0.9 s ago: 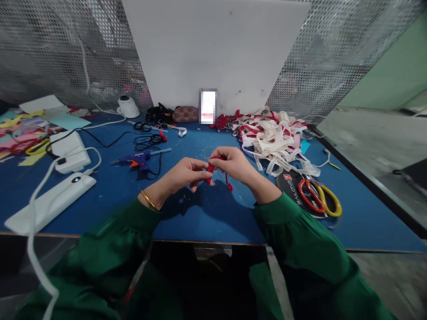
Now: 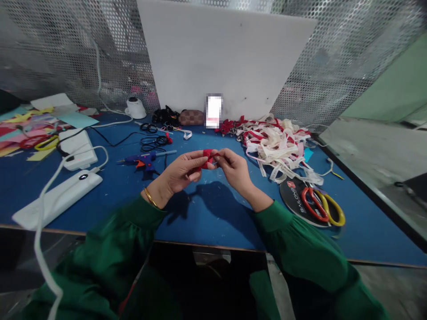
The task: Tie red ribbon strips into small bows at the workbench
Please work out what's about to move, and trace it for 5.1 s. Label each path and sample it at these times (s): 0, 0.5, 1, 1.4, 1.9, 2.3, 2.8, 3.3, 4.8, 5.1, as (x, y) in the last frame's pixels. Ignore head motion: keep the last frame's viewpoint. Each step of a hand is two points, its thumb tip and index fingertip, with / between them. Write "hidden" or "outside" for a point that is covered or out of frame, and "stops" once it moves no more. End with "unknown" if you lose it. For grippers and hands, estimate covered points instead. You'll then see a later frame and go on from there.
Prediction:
red ribbon strip: (207, 157) (210, 161) (202, 150) (200, 150) (209, 155) (211, 158) (208, 160) (210, 160) (217, 161) (219, 165)
left hand: (210, 159)/(216, 155) (211, 160)/(216, 160) (202, 149)/(203, 141) (203, 150)/(203, 141) (210, 161)/(214, 154) (213, 166)/(215, 154) (206, 165)/(214, 155) (211, 171)/(219, 167) (218, 173)/(223, 168) (218, 176)/(221, 176)
right hand: (217, 157)/(215, 161) (214, 162)/(209, 165) (209, 164)/(206, 164) (206, 164)/(205, 167) (215, 157)/(214, 162) (215, 157)/(215, 163) (215, 162)/(208, 162) (212, 165)/(208, 166) (213, 168)/(208, 159) (214, 170)/(209, 160)

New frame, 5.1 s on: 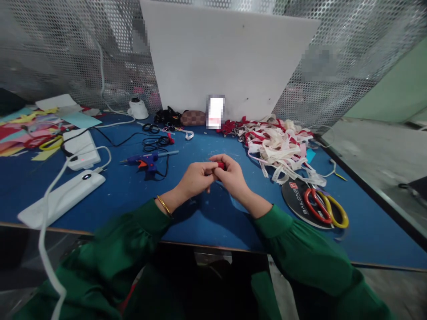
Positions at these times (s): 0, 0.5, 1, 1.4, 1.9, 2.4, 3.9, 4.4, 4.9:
red ribbon strip: (221, 165) (215, 161) (214, 160) (215, 161) (213, 159) (210, 157) (215, 156) (221, 163) (214, 159)
left hand: (220, 177)/(223, 177) (219, 169)/(223, 160) (217, 166)/(222, 155) (215, 168)/(222, 156) (212, 165)/(219, 155) (210, 162)/(217, 152) (216, 167)/(221, 158) (221, 174)/(228, 169) (218, 165)/(220, 155)
right hand: (216, 171)/(211, 161) (218, 162)/(214, 159) (216, 164)/(214, 160) (216, 163)/(216, 163) (215, 163)/(217, 161) (214, 161)/(218, 164) (214, 163)/(211, 166) (217, 169)/(216, 153) (217, 163)/(216, 157)

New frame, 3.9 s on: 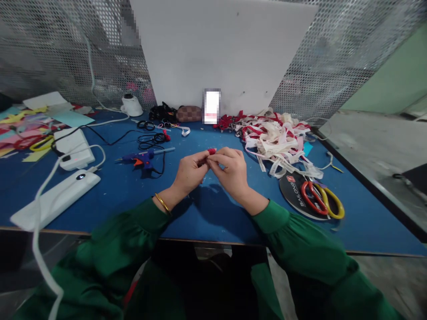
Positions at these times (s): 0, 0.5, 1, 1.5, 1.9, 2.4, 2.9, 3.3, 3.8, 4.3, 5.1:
red ribbon strip: (211, 152) (218, 159) (211, 154) (209, 153) (209, 152) (209, 151) (206, 150) (209, 155) (210, 159) (211, 164) (212, 158)
left hand: (212, 163)/(218, 154) (218, 170)/(225, 165) (214, 160)/(217, 151) (213, 160)/(216, 150) (213, 159)/(215, 149) (213, 158)/(214, 148) (210, 155)/(211, 147) (214, 160)/(214, 155) (216, 162)/(216, 161) (200, 143)/(218, 161) (211, 152)/(215, 158)
right hand: (211, 159)/(208, 162) (214, 165)/(212, 148) (213, 158)/(212, 153) (212, 160)/(211, 157) (212, 155)/(214, 158) (214, 155)/(215, 158) (219, 155)/(217, 160) (218, 155)/(217, 160) (214, 155)/(217, 159) (212, 168)/(208, 166) (217, 150)/(220, 157)

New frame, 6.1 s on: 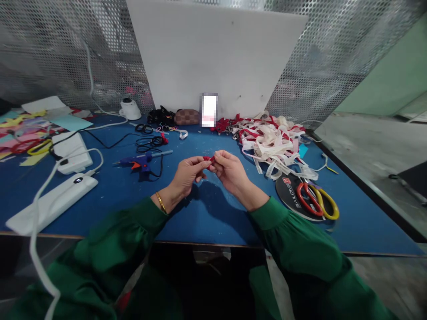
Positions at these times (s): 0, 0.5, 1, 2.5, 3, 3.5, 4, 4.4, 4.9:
left hand: (211, 161)/(210, 165) (205, 156)/(203, 159) (206, 158)/(204, 161) (207, 159)/(205, 164) (204, 159)/(206, 163) (206, 159)/(208, 167) (207, 162)/(208, 170) (207, 164)/(209, 169) (206, 162)/(211, 165)
right hand: (212, 151)/(217, 159) (206, 160)/(209, 165) (210, 159)/(210, 161) (206, 162)/(203, 161) (207, 163)/(206, 166) (210, 166)/(209, 168) (211, 169)/(211, 170) (212, 168)/(211, 170) (210, 162)/(209, 164)

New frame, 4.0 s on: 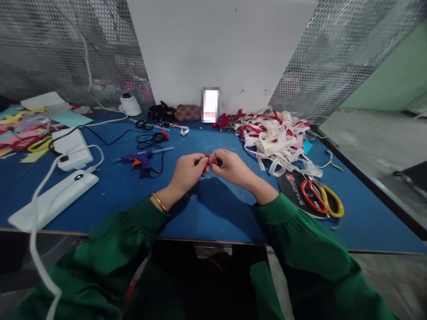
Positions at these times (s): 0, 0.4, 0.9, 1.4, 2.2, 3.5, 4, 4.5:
left hand: (208, 158)/(210, 167) (209, 160)/(211, 166) (208, 158)/(213, 162) (209, 158)/(213, 163) (211, 160)/(215, 162) (209, 162)/(215, 156) (205, 164)/(212, 157) (203, 162)/(207, 158)
right hand: (213, 166)/(213, 167) (214, 165)/(213, 167) (212, 158)/(211, 161) (214, 155)/(212, 160) (212, 156)/(216, 163) (208, 158)/(210, 163) (210, 157)/(209, 160) (209, 159)/(203, 157)

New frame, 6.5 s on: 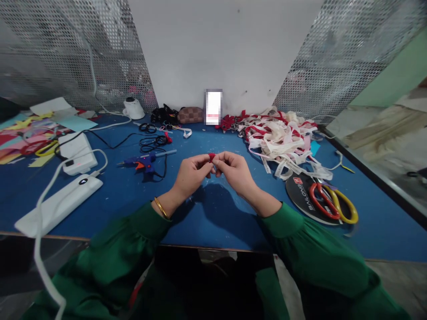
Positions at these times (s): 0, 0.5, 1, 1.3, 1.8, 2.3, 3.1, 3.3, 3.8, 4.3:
red ribbon strip: (211, 158) (211, 157) (202, 150) (208, 155) stops
left hand: (215, 164)/(220, 162) (214, 163)/(218, 159) (202, 159)/(209, 147) (209, 163)/(214, 153) (206, 164)/(214, 154) (201, 146)/(216, 153) (213, 160)/(218, 158) (212, 160)/(217, 158) (213, 162)/(219, 161) (209, 154)/(214, 160)
right hand: (213, 160)/(214, 165) (216, 159)/(216, 164) (220, 154)/(221, 160) (215, 155)/(215, 157) (214, 159)/(215, 166) (221, 156)/(217, 157) (217, 162)/(212, 164) (220, 158)/(216, 161) (220, 155)/(216, 156) (211, 160)/(215, 166)

